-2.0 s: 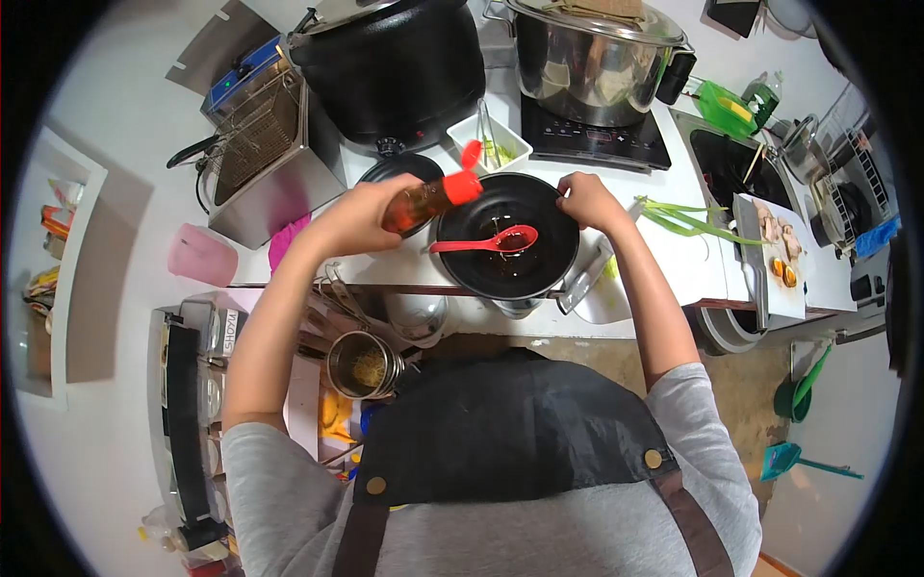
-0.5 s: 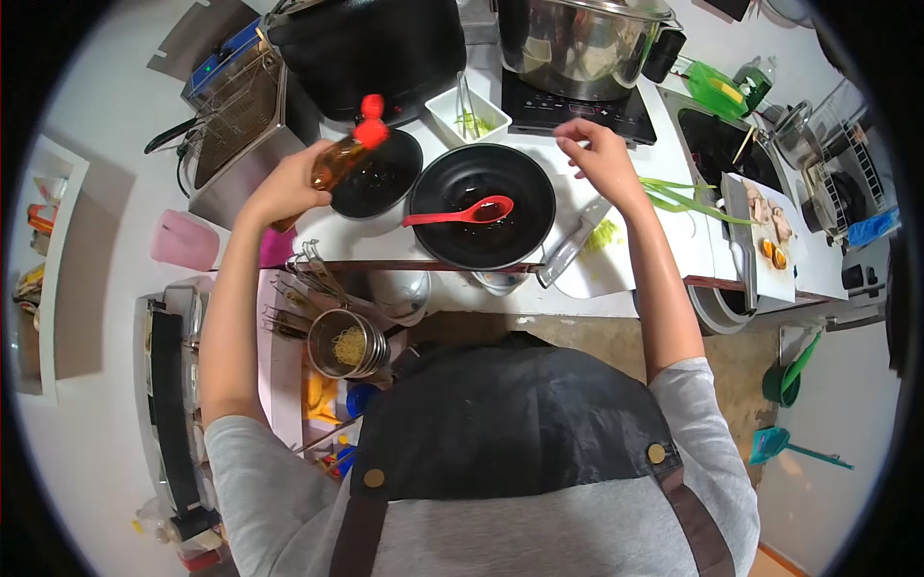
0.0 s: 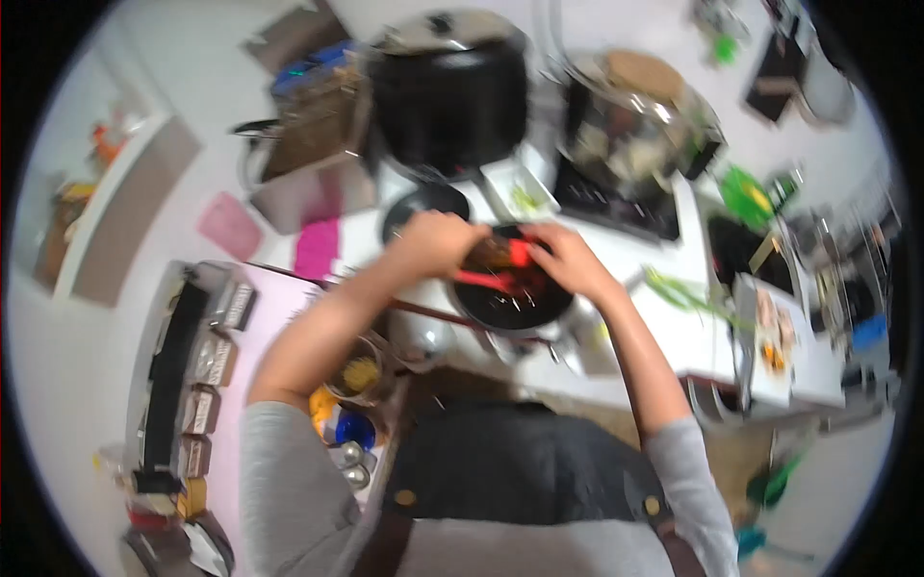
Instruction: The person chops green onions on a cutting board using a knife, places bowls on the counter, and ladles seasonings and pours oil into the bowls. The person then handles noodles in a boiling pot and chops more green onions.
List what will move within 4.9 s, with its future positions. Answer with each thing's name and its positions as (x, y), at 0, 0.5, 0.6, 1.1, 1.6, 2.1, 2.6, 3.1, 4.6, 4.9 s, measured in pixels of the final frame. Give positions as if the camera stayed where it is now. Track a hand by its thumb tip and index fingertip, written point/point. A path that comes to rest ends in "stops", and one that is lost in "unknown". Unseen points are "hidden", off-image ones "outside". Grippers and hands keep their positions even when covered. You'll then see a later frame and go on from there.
oil bottle with red cap: (491, 252) (443, 184) (333, 106) (64, 148) hidden hidden hidden hidden hidden hidden
slim steel chef's knife: (566, 335) (566, 335) (566, 335) (566, 335) (566, 335) (566, 335) (627, 301) (597, 310) (598, 298) (598, 298)
thin white cutting board: (599, 340) (599, 340) (599, 340) (599, 340) (599, 340) (599, 340) (599, 340) (636, 329) stops
left hand: (461, 270)/(476, 240) (403, 220)/(399, 176) (278, 138)/(263, 96) (84, 126)/(77, 139) (96, 127)/(84, 119) unknown
right hand: (531, 249)/(525, 231) (482, 170)/(485, 143) (509, 153)/(501, 128) (594, 248)/(598, 232) (641, 334)/(649, 320) (715, 369)/(721, 357) (694, 388)/(696, 377) (604, 340)/(633, 314) (670, 306)/(666, 297) (668, 310)/(665, 300)

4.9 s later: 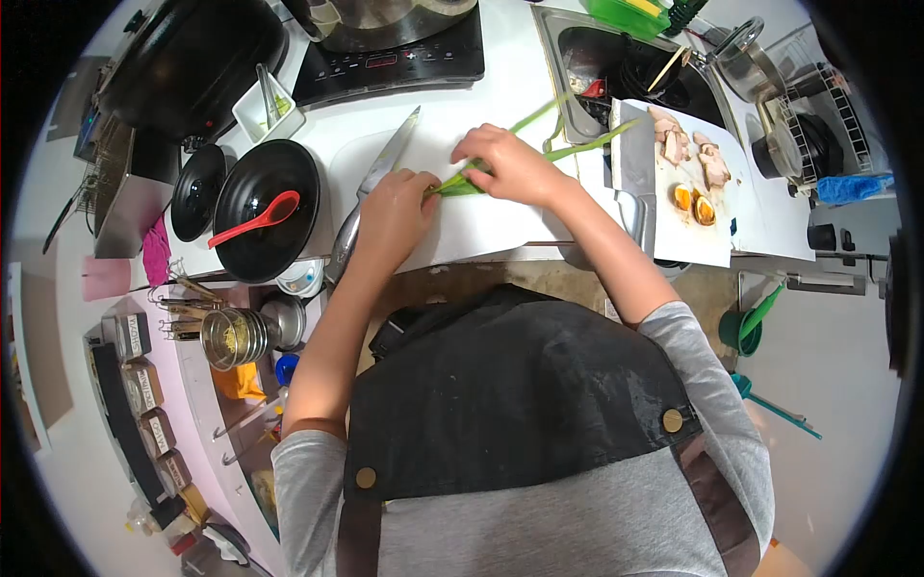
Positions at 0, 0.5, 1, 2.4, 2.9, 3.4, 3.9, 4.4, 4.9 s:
steel stockpot lid: hidden hidden hidden hidden hidden (837, 130) (794, 251) (778, 157) (792, 148)
brown pot holder cloth: hidden hidden hidden hidden hidden hidden (805, 242) (784, 142) (797, 135)
left hand: (434, 199)/(435, 184) (425, 178)/(423, 173) (441, 200)/(437, 189) (261, 356)/(259, 345) (245, 345)/(246, 332) (372, 299)/(372, 275) (620, 331)/(620, 312) (619, 357)/(608, 341) (611, 342)/(603, 325)
right hand: (470, 174)/(460, 163) (491, 173)/(487, 170) (489, 187)/(492, 183) unknown

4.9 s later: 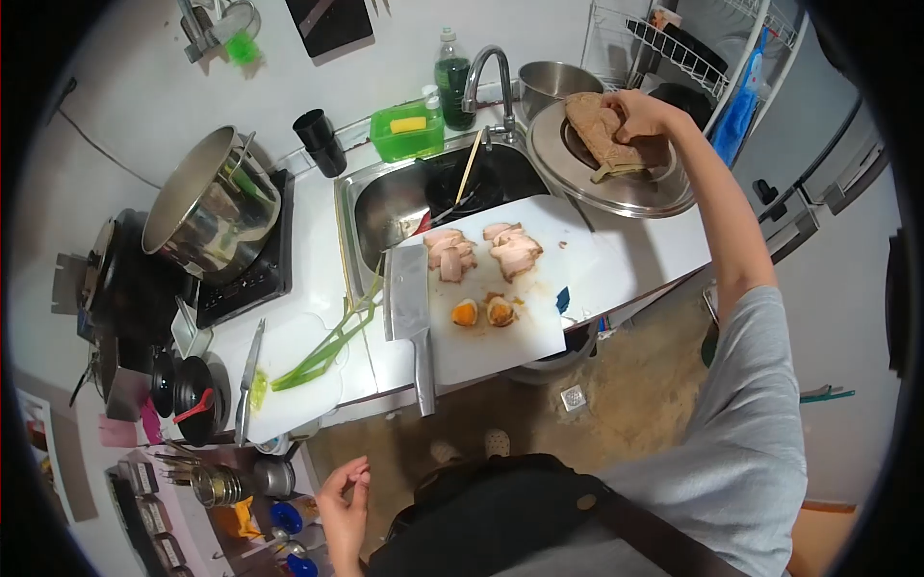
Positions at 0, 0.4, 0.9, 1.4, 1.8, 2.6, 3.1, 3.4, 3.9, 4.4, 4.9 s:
steel stockpot lid: (609, 156) (616, 131) (572, 100) (563, 92) hidden hidden hidden hidden (548, 89) stops
brown pot holder cloth: (606, 136) (616, 109) (569, 80) (563, 72) hidden hidden hidden hidden (548, 78) stops
wooden-handled strainer basket of noodles: (214, 486) (214, 486) (214, 486) (214, 486) (214, 486) (214, 472) (177, 510) (269, 575) (254, 493) (192, 171) (208, 175)
wooden-handled strainer basket of noodles: hidden hidden hidden hidden hidden hidden (186, 528) (209, 499) (183, 491) (65, 347) (203, 198)
left hand: (365, 475)/(361, 463) (335, 421)/(336, 412) (417, 451)/(412, 445) (461, 504)/(451, 499) (517, 536)/(519, 525) outside outside (177, 469)/(162, 456) (138, 466)/(130, 462) unknown
right hand: (621, 144)/(605, 114) (621, 113)/(609, 85) (576, 77)/(569, 59) (555, 63)/(548, 53) (343, 113)/(321, 74) (167, 463)/(163, 445) (134, 527)/(127, 514) outside outside (150, 163)/(164, 121) (182, 202)/(184, 180)

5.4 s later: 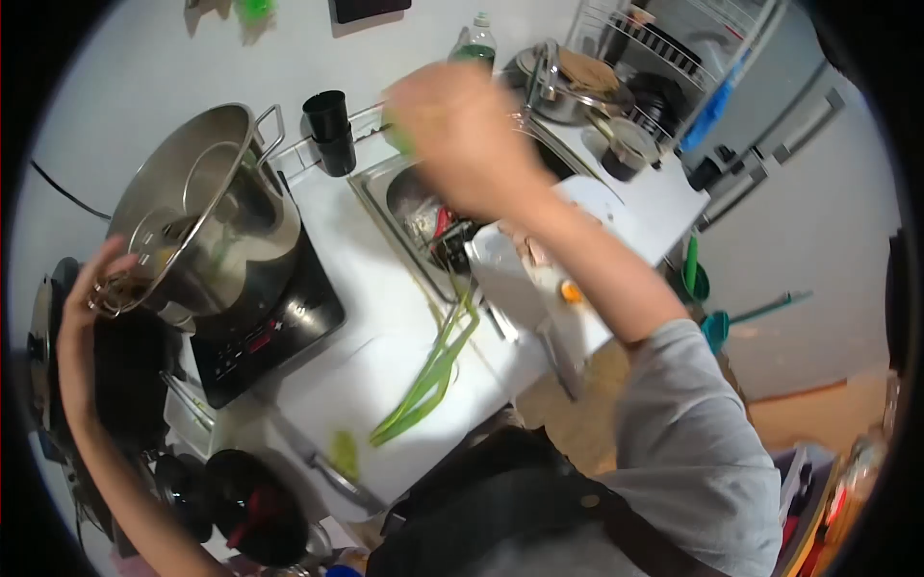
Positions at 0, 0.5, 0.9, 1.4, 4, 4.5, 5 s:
steel stockpot lid: (585, 81) (574, 85) (579, 85) (647, 38) (136, 215) (136, 215) hidden
brown pot holder cloth: (588, 71) (575, 73) (581, 70) (651, 26) (133, 189) (133, 189) hidden
left hand: (79, 291)/(117, 243) (352, 517)/(326, 531) (372, 487)/(340, 499) (355, 492)/(310, 495) unknown
right hand: (389, 138)/(383, 107) (581, 71)/(584, 73) (578, 63)/(586, 58) (644, 5)/(646, 14) unknown

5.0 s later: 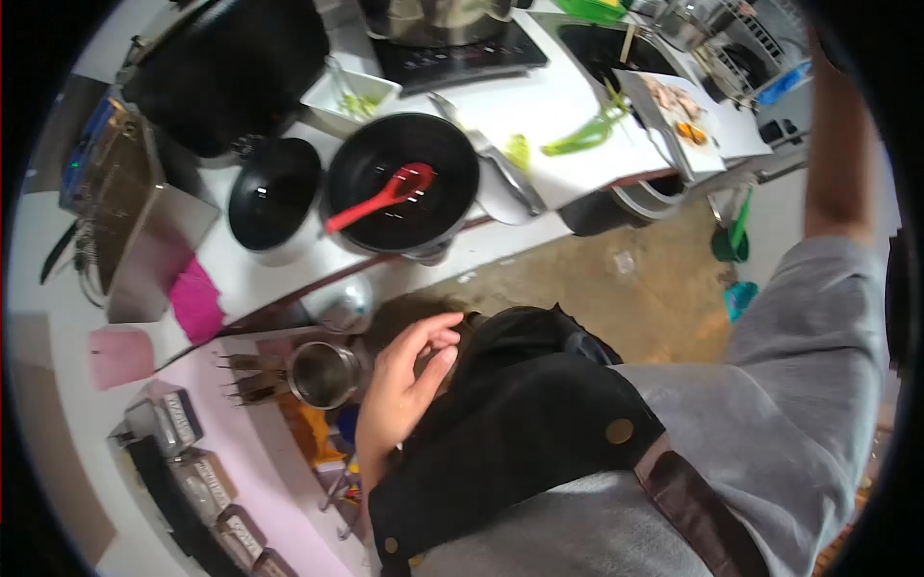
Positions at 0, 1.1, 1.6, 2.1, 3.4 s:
slim steel chef's knife: (488, 156) (537, 164) (540, 176) stops

